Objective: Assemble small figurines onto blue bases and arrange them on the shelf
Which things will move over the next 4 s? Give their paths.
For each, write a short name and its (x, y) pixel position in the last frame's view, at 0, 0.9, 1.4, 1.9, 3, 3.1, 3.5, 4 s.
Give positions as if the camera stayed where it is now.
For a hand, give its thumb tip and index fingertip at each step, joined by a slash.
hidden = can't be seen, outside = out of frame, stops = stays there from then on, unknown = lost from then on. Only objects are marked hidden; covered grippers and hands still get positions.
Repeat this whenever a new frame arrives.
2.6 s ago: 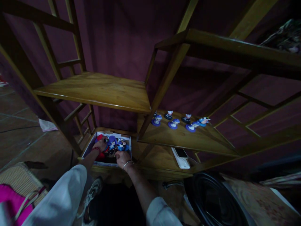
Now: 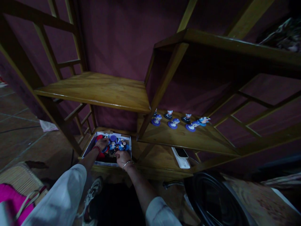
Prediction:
left hand: (109, 141)/(107, 140) (112, 148)/(111, 145) (113, 148)/(112, 145) (113, 145)/(113, 142) (116, 150)/(115, 150) (117, 151)/(116, 150) (115, 152)/(117, 152) (115, 154)/(117, 153)
right hand: (118, 157)/(114, 155) (118, 156)/(114, 155) (118, 157)/(114, 156) (121, 153)/(119, 148) stops

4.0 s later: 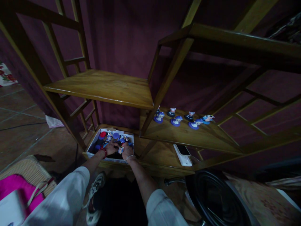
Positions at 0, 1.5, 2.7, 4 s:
left hand: (117, 150)/(120, 149) (121, 142)/(124, 138) unknown

